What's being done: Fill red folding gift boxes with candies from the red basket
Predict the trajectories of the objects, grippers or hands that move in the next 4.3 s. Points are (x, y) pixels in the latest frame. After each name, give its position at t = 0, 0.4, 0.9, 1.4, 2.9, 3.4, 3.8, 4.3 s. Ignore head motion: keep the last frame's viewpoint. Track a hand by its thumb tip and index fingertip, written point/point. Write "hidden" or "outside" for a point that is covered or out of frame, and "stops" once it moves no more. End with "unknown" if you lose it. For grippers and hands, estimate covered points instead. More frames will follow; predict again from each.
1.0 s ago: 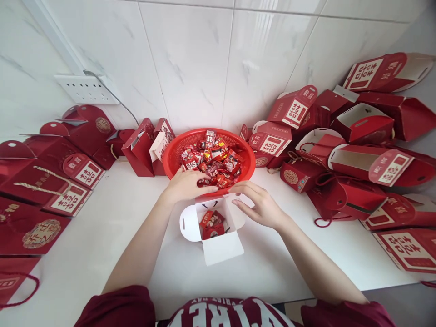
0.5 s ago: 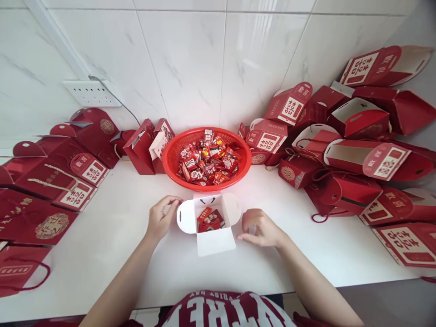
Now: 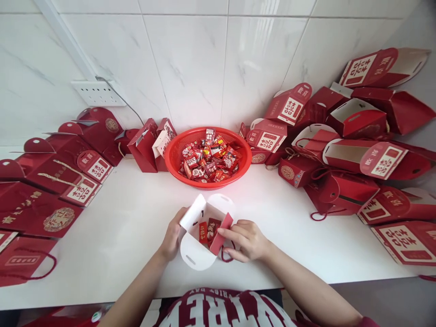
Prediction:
red gift box with white label: (206, 232) (210, 227) (209, 227) (205, 228) (120, 126) (124, 127) (123, 123) (123, 122)
left hand: (178, 222)/(198, 209) (189, 227)/(205, 221) (182, 233)/(198, 213) (206, 219)/(201, 203) (120, 116)/(112, 112) (128, 122)/(118, 120) (127, 104)/(116, 105) (208, 214)/(221, 205)
right hand: (226, 251)/(218, 233) (224, 228)/(222, 226) (226, 224)/(215, 220) (215, 231)/(210, 222) (216, 225)/(208, 226) (214, 224)/(207, 226) (216, 223)/(208, 224) (277, 189)/(273, 182)

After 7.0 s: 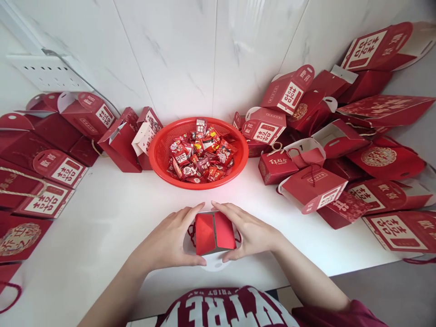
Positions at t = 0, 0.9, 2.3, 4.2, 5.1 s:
red gift box with gold emblem: (214, 233) (212, 226) (211, 221) (213, 210) (215, 216)
left hand: (203, 262)/(206, 203) (207, 246)/(199, 195) (182, 219)/(197, 205) (214, 232)/(204, 197) (210, 233)/(203, 195)
right hand: (225, 262)/(214, 203) (234, 226)/(222, 215) (214, 243)/(214, 198) unknown

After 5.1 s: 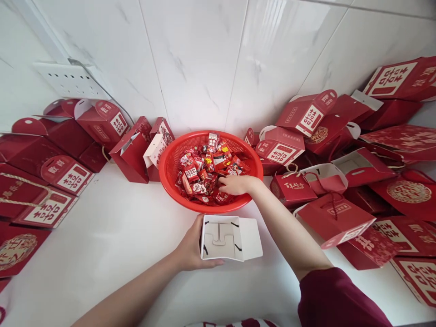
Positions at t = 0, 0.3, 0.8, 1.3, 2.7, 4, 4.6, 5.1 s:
red candy packet with round emblem: hidden hidden hidden hidden hidden (239, 167) (219, 250) (219, 250)
left hand: (222, 265)/(216, 217) (222, 264)/(215, 215) (220, 256)/(210, 211) (221, 261)/(211, 214) (220, 260)/(211, 211) (221, 258)/(209, 207) (221, 261)/(212, 211) (221, 261)/(212, 213)
right hand: (219, 190)/(219, 188) (223, 200)/(213, 186) (222, 191)/(210, 168) (229, 200)/(215, 193) (216, 205)/(214, 204) (238, 170)/(233, 175) (228, 187)/(220, 193) (219, 199)/(215, 199)

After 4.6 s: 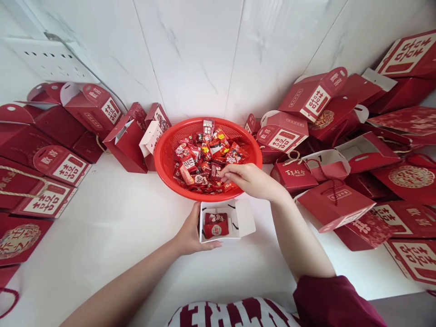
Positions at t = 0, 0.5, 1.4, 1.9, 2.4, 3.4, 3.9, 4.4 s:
red gift box with gold emblem: (221, 222) (220, 221) (221, 223) (225, 240) (223, 251) (221, 238) (105, 219) (103, 163)
small red wrapped candy: hidden (213, 182) (220, 222) (220, 222) (220, 222) hidden hidden hidden
left hand: (220, 245)/(211, 199) (221, 246)/(211, 200) (221, 245)/(212, 200) (206, 283)/(197, 211) (206, 268)/(205, 234) (232, 267)/(221, 229) (103, 229)/(82, 217) (101, 161)/(85, 152)
right hand: (226, 174)/(218, 180) (217, 187)/(214, 188) (243, 212)/(237, 204) (242, 273)/(254, 215) (259, 289)/(247, 233) (240, 240)/(235, 220) (250, 233)/(247, 214) (241, 231)/(239, 216)

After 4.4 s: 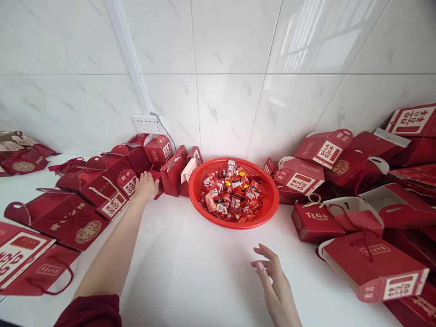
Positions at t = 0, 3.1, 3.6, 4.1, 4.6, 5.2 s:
red gift box with gold emblem: (153, 183) (156, 171) stops
red gift box with cord handles: (371, 265) (267, 266) (266, 261) (243, 266) (240, 265) (241, 277)
left hand: (157, 180)/(150, 173) outside (276, 308)/(299, 306) (230, 273)/(220, 275) (225, 261)/(225, 270) (229, 267)/(234, 238)
right hand: (260, 262)/(259, 247) (311, 281)/(301, 284) (278, 264)/(268, 268) (267, 264)/(285, 280) (263, 265)/(269, 287) outside/(248, 239)

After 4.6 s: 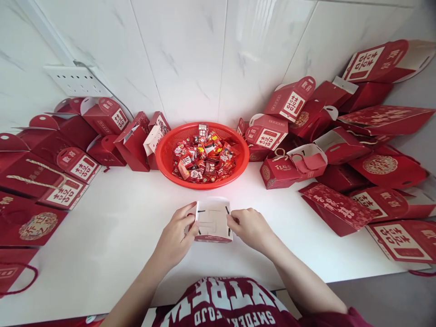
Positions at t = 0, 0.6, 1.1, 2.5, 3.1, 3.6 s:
red gift box with cord handles: (213, 222) (214, 230) (218, 233) (210, 207) (206, 207) (206, 203)
pink candy packet: hidden hidden hidden hidden (181, 156) (194, 169)
left hand: (198, 222)/(199, 229) (200, 226)/(203, 201) (211, 254)/(207, 207) (208, 227)/(200, 186) (205, 228)/(194, 184) (204, 221)/(196, 186)
right hand: (231, 216)/(236, 231) (219, 266)/(215, 198) (222, 265)/(221, 200) (210, 165)/(205, 171) (184, 175)/(178, 177) (216, 165)/(211, 163)

